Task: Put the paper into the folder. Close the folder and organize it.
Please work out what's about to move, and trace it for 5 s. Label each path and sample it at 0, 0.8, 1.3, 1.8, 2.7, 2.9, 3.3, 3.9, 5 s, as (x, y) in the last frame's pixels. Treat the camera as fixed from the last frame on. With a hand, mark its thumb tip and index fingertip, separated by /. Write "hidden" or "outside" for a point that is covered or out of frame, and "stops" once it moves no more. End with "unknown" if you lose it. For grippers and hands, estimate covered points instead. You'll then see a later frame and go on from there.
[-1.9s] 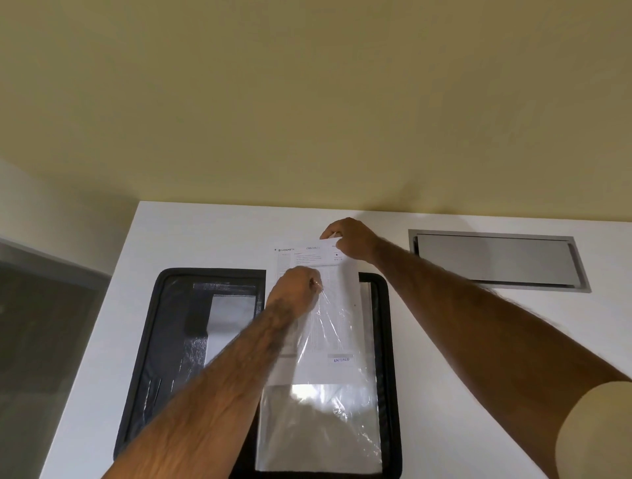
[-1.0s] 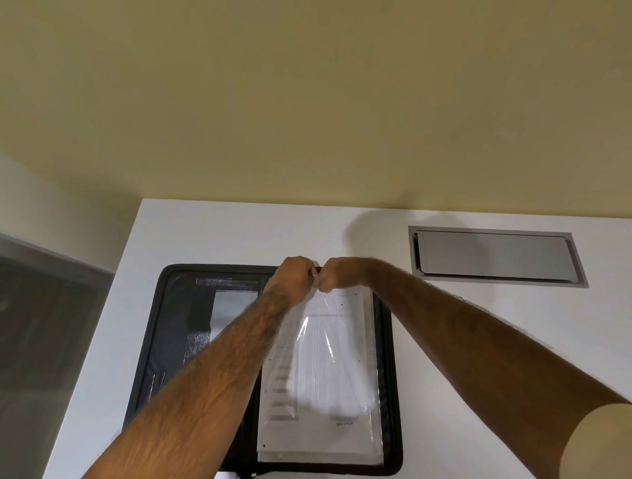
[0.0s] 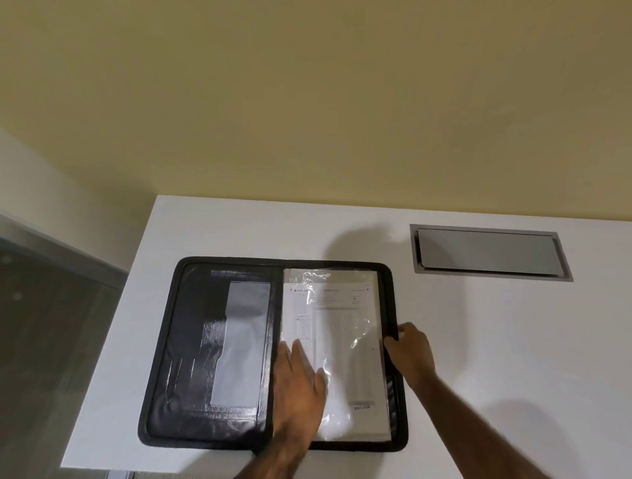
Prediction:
black zip folder with blue stripe: (275, 351) (275, 351) (281, 350) (277, 358) (344, 363) (349, 352) stops
left hand: (319, 368)/(292, 341) (208, 412)/(177, 411) (156, 400)/(146, 411) (110, 374)/(143, 393) (349, 431)/(333, 383) (354, 435)/(332, 390) (273, 458)/(284, 415) (262, 452)/(273, 441) (261, 449)/(268, 447)
right hand: (388, 340)/(393, 332) (396, 373)/(405, 362) (394, 384)/(400, 374) (326, 375)/(339, 355) (344, 381)/(341, 368) (392, 394)/(386, 385) (407, 416)/(408, 403) (282, 477)/(292, 459) (303, 456)/(305, 452)

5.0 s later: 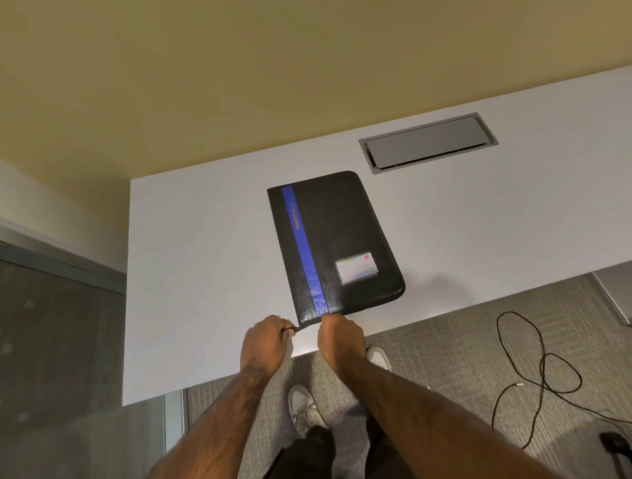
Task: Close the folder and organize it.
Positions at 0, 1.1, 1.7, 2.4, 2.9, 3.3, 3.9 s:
left hand: (287, 331)/(293, 329) (285, 325)/(286, 315) (395, 287)/(382, 287) (383, 292)/(384, 290) (379, 309)/(383, 301) (393, 315)/(386, 310) (359, 167)/(352, 166)
right hand: (323, 327)/(324, 326) (404, 290)/(407, 290) (411, 284)/(409, 285) (391, 227)/(389, 220) (375, 185)/(372, 179) (370, 174)/(370, 171) (367, 205)/(370, 208)

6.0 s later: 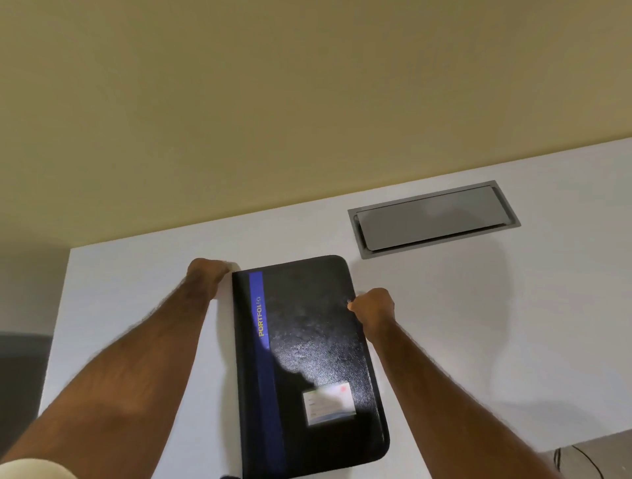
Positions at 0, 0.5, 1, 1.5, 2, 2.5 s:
black zip folder with blue stripe: (306, 363) (307, 364) (306, 344) (307, 293) (306, 294) (303, 289)
right hand: (352, 302)/(357, 303) (375, 349)/(373, 351) (371, 340)/(370, 348) (371, 287)/(367, 291) (366, 279)/(363, 287) (332, 292)/(337, 264)

